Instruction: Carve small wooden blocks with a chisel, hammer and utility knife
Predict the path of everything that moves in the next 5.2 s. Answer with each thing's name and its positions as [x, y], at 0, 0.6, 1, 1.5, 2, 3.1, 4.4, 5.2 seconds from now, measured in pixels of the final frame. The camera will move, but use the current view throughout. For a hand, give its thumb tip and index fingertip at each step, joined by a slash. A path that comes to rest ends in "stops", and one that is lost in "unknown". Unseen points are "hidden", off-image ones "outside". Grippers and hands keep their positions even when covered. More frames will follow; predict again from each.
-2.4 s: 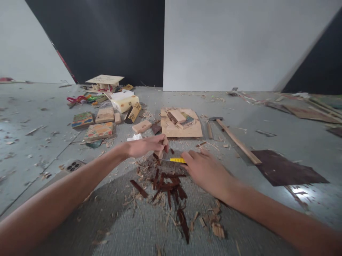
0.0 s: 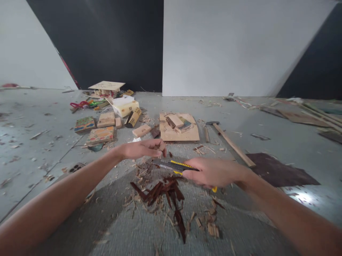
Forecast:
small wooden block with dark edge: [159, 151] [159, 158] [159, 158] [157, 157] [161, 152] [167, 151] stops
yellow utility knife: [183, 167] [187, 157] [184, 164] [210, 144] [222, 161] stops
wooden-handled chisel: [207, 134] [207, 134] [207, 134] [207, 134] [209, 128] [179, 138] [174, 139] [179, 140]
right hand: [186, 177]/[194, 185] [191, 164]/[190, 166] [191, 173]/[191, 174] [209, 154]/[209, 152] [215, 131]/[212, 130] [197, 108]/[196, 130] [194, 111]/[193, 133] [196, 116]/[197, 133]

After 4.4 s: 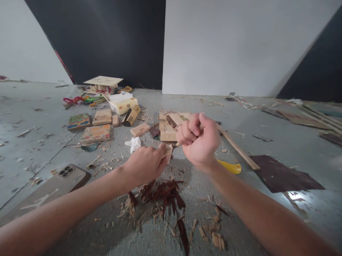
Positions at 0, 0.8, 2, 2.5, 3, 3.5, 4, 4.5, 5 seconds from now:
small wooden block with dark edge: [168, 153] [168, 152] [165, 159] [165, 158] [166, 161] [166, 157] [164, 155] [167, 153] [167, 153]
wooden-handled chisel: [180, 142] [185, 143] [190, 137] [186, 143] [187, 143] [187, 142] [205, 140] [190, 142] [187, 143]
left hand: [167, 156]/[163, 150] [169, 157]/[165, 156] [163, 157]/[160, 155] [164, 157]/[159, 157] [164, 158]/[160, 158] [164, 156]/[160, 155] [163, 157]/[159, 154] [165, 159]/[160, 157] [165, 159]/[161, 156]
right hand: [203, 110]/[200, 134] [203, 115]/[203, 135] [175, 142]/[177, 139] [173, 148]/[170, 150] [173, 149]/[173, 154] [173, 147]/[169, 146] [202, 114]/[205, 136] [210, 109]/[209, 134] [206, 112]/[207, 135]

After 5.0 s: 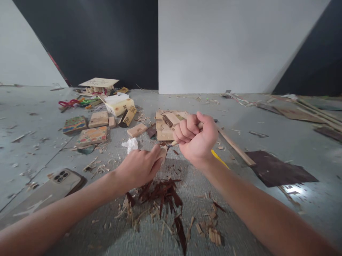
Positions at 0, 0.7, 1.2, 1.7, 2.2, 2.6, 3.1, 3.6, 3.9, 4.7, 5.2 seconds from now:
small wooden block with dark edge: [163, 152] [163, 152] [164, 152] [164, 153] [160, 155] [160, 156] [161, 156] [160, 146] [157, 151] [156, 157] [157, 154]
yellow utility knife: [218, 158] [218, 158] [218, 158] [218, 158] [218, 158] [218, 158] [218, 158] [218, 158] [218, 158] [218, 158] [242, 167]
wooden-handled chisel: [177, 142] [175, 143] [171, 146] [171, 148] [189, 140] [182, 141] [179, 140] [190, 135] [186, 143] [204, 145] [204, 145]
left hand: [161, 159]/[157, 156] [162, 157]/[157, 154] [163, 157]/[159, 158] [163, 157]/[159, 158] [160, 154]/[156, 154] [159, 154]/[156, 154] [162, 155]/[158, 155] [155, 146]/[159, 141] [151, 148]/[158, 143] [148, 159]/[158, 152] [153, 157]/[161, 152]
right hand: [197, 111]/[199, 134] [194, 112]/[197, 136] [183, 120]/[187, 142] [182, 124]/[185, 145] [199, 115]/[202, 129] [200, 111]/[201, 131] [197, 109]/[198, 130] [183, 116]/[184, 126] [177, 141]/[178, 133] [201, 132]/[205, 133] [230, 167]/[228, 166]

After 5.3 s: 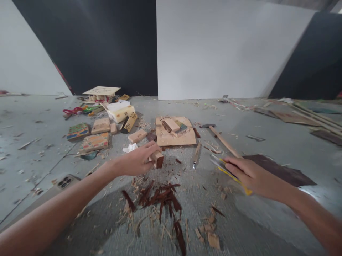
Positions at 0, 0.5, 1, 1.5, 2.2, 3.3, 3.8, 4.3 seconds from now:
yellow utility knife: [231, 173] [178, 162] [171, 166] [168, 166] [169, 162] [172, 159] [174, 165] [175, 159]
right hand: [224, 165]/[220, 168] [183, 166]/[183, 165] [188, 165]/[181, 165] [184, 164]/[180, 164] [181, 161]/[179, 161] [183, 159]/[179, 159] [186, 165]/[180, 164] [185, 162]/[182, 160]

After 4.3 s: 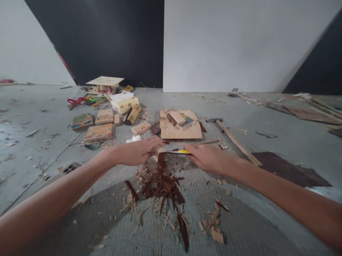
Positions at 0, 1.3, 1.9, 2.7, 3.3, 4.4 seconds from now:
small wooden block with dark edge: [159, 154] [159, 152] [159, 152] [154, 148] [157, 152] [157, 150]
yellow utility knife: [183, 152] [181, 159] [180, 151] [190, 160] [181, 155] [178, 153]
left hand: [155, 153]/[164, 150] [154, 153]/[160, 151] [154, 152]/[160, 149] [149, 148]/[157, 143] [151, 151]/[160, 148] [152, 150]/[158, 149]
right hand: [190, 156]/[187, 154] [188, 161]/[185, 156] [185, 156]/[183, 150] [198, 167]/[194, 164] [187, 157]/[185, 153] [184, 157]/[184, 153]

